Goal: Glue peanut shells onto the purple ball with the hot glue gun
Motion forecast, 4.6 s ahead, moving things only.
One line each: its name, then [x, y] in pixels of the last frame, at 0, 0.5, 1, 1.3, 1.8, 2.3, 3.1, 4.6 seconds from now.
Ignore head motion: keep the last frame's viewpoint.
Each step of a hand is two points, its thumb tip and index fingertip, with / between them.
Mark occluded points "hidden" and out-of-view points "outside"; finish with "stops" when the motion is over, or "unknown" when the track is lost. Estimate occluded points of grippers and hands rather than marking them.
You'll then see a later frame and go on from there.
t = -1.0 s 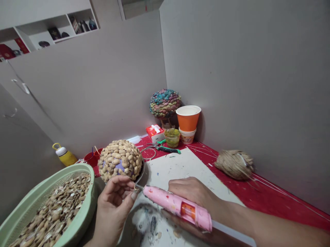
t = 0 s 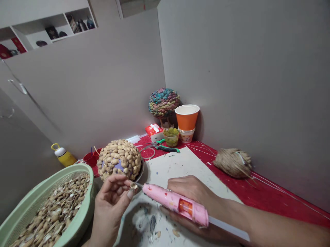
pink hot glue gun: [174, 203] [174, 203] [174, 205] [173, 205] [174, 207] [173, 207] [173, 201] [137, 144]
peanut shell: [134, 187] [132, 185] [131, 183] [131, 183] [135, 186] [134, 184] [132, 184] [101, 172]
left hand: [132, 189]/[124, 179] [131, 188]/[122, 177] [130, 186]/[121, 176] [129, 187]/[121, 177] [133, 188]/[125, 179] [131, 189]/[123, 179] [130, 187]/[121, 177] [103, 180]/[103, 181]
right hand: [167, 208]/[183, 213] [167, 207]/[181, 212] [168, 207]/[182, 213] [168, 208]/[181, 213] [169, 212]/[181, 214] [169, 211]/[181, 213] [166, 203]/[180, 209] [125, 152]/[129, 152]

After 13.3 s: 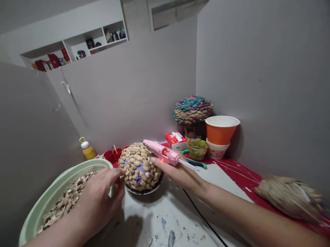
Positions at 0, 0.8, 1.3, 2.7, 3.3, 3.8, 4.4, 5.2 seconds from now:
pink hot glue gun: [161, 152] [160, 151] [161, 151] [160, 152] [162, 150] [160, 157] [175, 145] [162, 184]
peanut shell: [123, 176] [143, 166] [143, 165] [143, 165] [130, 173] [146, 181] [129, 183] [138, 188]
left hand: [121, 182]/[124, 182] [138, 171]/[142, 172] [141, 173]/[145, 170] [143, 170]/[144, 171] [132, 179]/[127, 179] [147, 187]/[143, 181] [131, 180]/[129, 180] [136, 188]/[135, 184]
right hand: [154, 159]/[157, 164] [156, 159]/[168, 162] [157, 159]/[168, 161] [156, 160]/[165, 163] [156, 158]/[165, 163] [149, 172]/[153, 174] [157, 158]/[159, 162] [143, 188]/[152, 192]

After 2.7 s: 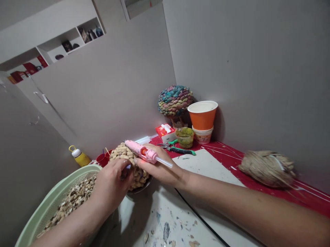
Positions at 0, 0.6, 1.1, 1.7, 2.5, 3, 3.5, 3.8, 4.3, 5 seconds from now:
pink hot glue gun: [141, 151] [143, 149] [139, 157] [150, 143] [142, 185] [143, 193] [146, 212] [145, 214] [149, 177] [168, 194]
peanut shell: [129, 166] [112, 179] [129, 184] [113, 189] [121, 192] [120, 198] [130, 208] [135, 213] [144, 222] [137, 206]
left hand: [129, 171]/[130, 172] [114, 185]/[109, 186] [129, 190]/[128, 183] [114, 186]/[115, 185] [118, 194]/[119, 189] [117, 196]/[125, 198] [131, 212]/[137, 210] [135, 210]/[138, 204] [141, 215]/[140, 212] [134, 198]/[136, 196]
right hand: [139, 160]/[147, 161] [138, 158]/[146, 161] [128, 175]/[133, 176] [135, 160]/[139, 162] [124, 192]/[133, 195] [132, 203]/[138, 204] [136, 225]/[139, 219] [136, 225]/[137, 222] [136, 189]/[141, 192] [154, 204]/[150, 198]

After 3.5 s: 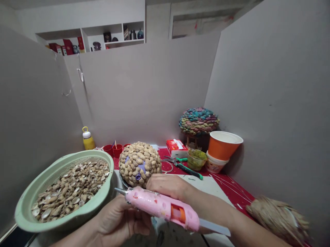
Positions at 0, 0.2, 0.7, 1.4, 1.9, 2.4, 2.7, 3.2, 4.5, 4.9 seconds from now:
pink hot glue gun: [162, 208] [161, 210] [175, 178] [185, 200] [178, 207] [181, 198] [179, 198] [179, 200] hidden [197, 213]
peanut shell: [146, 200] [148, 205] [153, 216] [146, 200] [161, 217] [162, 212] [162, 211] [160, 210] [138, 180] [140, 181]
left hand: [144, 204]/[147, 204] [147, 203]/[149, 199] [152, 210]/[150, 207] [145, 193]/[145, 191] [162, 210]/[160, 209] [161, 210]/[156, 208] [161, 210]/[155, 206] [158, 209]/[151, 206] [136, 178]/[131, 177] [138, 179]/[134, 178]
right hand: [153, 216]/[153, 212] [151, 216]/[151, 214] [158, 184]/[162, 189] [170, 204]/[163, 198] [162, 215]/[166, 213] [165, 211]/[168, 209] [164, 210]/[168, 206] [164, 208]/[170, 207] unknown

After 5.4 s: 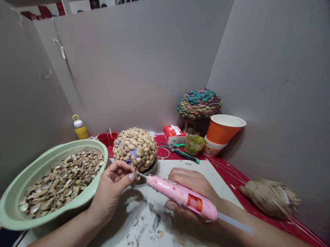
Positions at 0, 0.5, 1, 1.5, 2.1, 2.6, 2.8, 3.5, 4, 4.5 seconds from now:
right hand: [164, 203]/[177, 200] [162, 200]/[177, 199] [161, 200]/[176, 199] [161, 197]/[177, 199] stops

